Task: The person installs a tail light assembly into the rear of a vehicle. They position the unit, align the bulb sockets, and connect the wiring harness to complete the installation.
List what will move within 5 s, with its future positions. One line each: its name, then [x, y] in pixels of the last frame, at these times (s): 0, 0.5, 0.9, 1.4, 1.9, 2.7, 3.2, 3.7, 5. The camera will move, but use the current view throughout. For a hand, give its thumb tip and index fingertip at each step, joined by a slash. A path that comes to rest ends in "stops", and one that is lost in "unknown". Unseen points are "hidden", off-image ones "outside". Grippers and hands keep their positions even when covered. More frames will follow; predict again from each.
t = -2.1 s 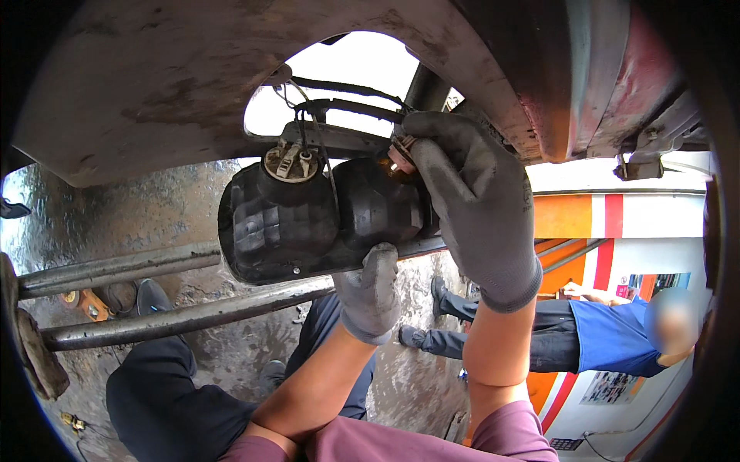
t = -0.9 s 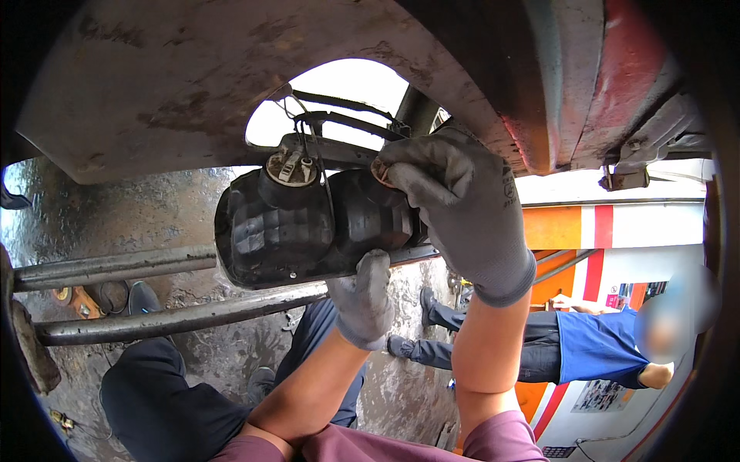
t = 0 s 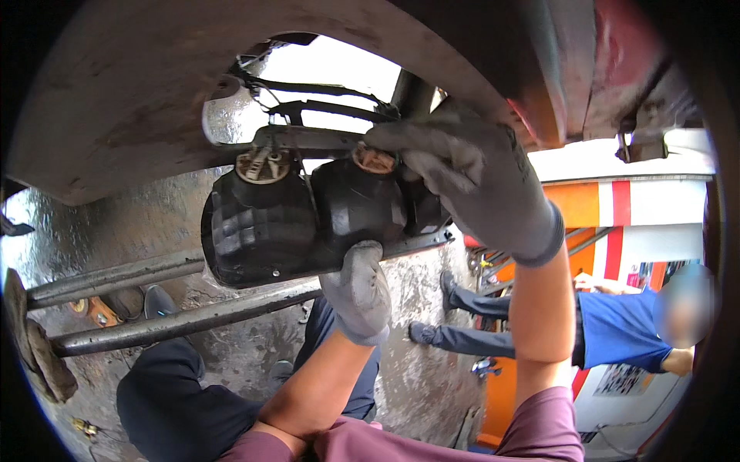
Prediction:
orange-brown bulb socket: [375, 158] [358, 150] [361, 148] [374, 140] [374, 149] [372, 149] [373, 143] [370, 149] [382, 144]
left hand: [373, 247]/[375, 244] [365, 229]/[341, 202] [362, 226]/[354, 198] [388, 224]/[389, 201] [392, 220]/[380, 194] [384, 225]/[381, 203] [386, 227]/[388, 201] [389, 218]/[373, 194] [398, 221]/[391, 196]
right hand: [410, 158]/[381, 143] [403, 159]/[380, 137] [406, 153]/[388, 138] [416, 163]/[402, 127] [409, 163]/[389, 134] [405, 157]/[392, 133] [409, 167]/[384, 141] [384, 173]/[382, 156] [410, 169]/[387, 143]

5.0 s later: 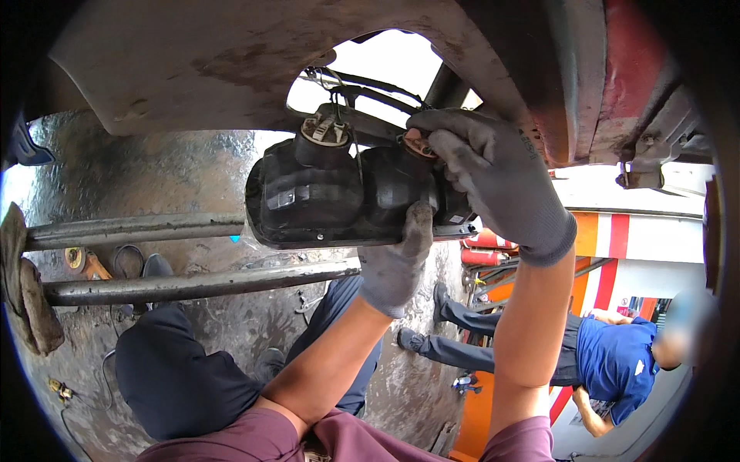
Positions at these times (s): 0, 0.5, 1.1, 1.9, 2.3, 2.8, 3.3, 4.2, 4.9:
black tail light assembly: [368, 196] [364, 197] [359, 199] [359, 202] [360, 196] [359, 198] [360, 193] [356, 183] [375, 169]
left hand: [423, 214]/[422, 190] [415, 217]/[408, 193] [412, 218]/[406, 198] [408, 216]/[408, 199] [410, 208]/[405, 189] [403, 212]/[400, 191] [390, 222]/[385, 196] [224, 244]/[240, 214] [352, 234]/[363, 210]
right hand: [445, 166]/[428, 142] [430, 156]/[415, 142] [427, 155]/[418, 145] [424, 164]/[423, 156] [432, 156]/[440, 137] [416, 147]/[411, 125] [426, 251]/[404, 236] [380, 216]/[379, 199] [393, 191]/[361, 185]

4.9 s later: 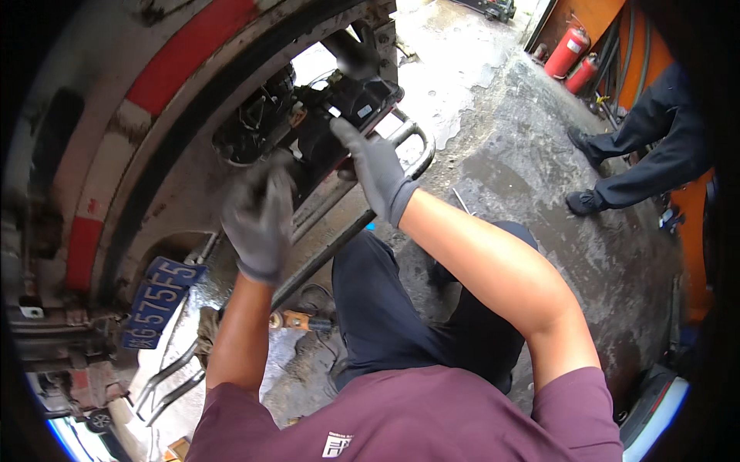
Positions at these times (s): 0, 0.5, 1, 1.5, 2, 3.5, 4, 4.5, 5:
black tail light assembly: [330, 129] [330, 132] [332, 141] [327, 131] [329, 126] [325, 114] [323, 115] [322, 115] [318, 119]
orange-brown bulb socket: [297, 117] [295, 117] [292, 118] [290, 119] [293, 115] [284, 110] hidden hidden hidden
left hand: [288, 184]/[292, 170] [299, 117]/[286, 115] [301, 115]/[291, 118] [275, 118]/[276, 115] [287, 107]/[282, 112] [275, 114]/[271, 105] [282, 103]/[273, 100] [276, 119]/[277, 114] [268, 113]/[269, 109]
right hand: [344, 128]/[342, 140] [328, 134]/[321, 142] [332, 140]/[323, 145] [332, 124]/[321, 127] [332, 120]/[327, 117] [326, 106]/[322, 103] [322, 106]/[324, 103] [321, 107]/[327, 106] [316, 111]/[332, 112]

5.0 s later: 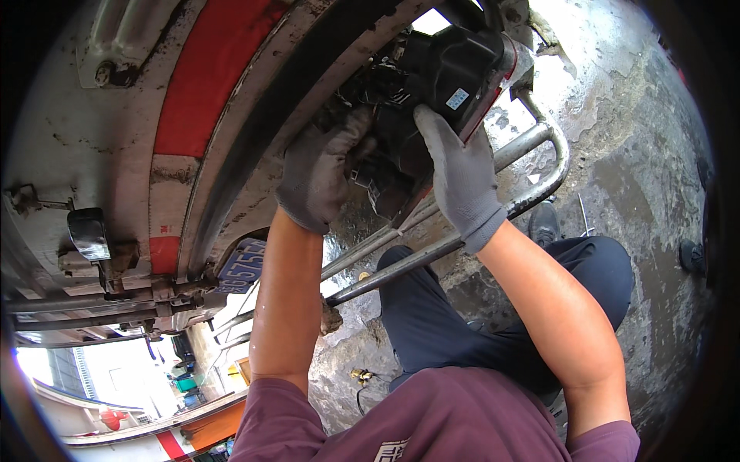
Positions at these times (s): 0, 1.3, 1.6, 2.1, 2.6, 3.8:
black tail light assembly: [425, 118] [425, 121] [423, 122] [419, 120] [421, 121] [453, 162]
left hand: [357, 116]/[361, 105] [362, 119]/[369, 109] [375, 111]/[363, 97] [374, 136]/[380, 106] [371, 130]/[385, 105] [381, 141]/[390, 116]
right hand: [419, 116]/[446, 104] [426, 121]/[456, 105] [421, 125]/[454, 110] [417, 120]/[451, 102] [415, 123]/[449, 104] [478, 151]/[459, 136]

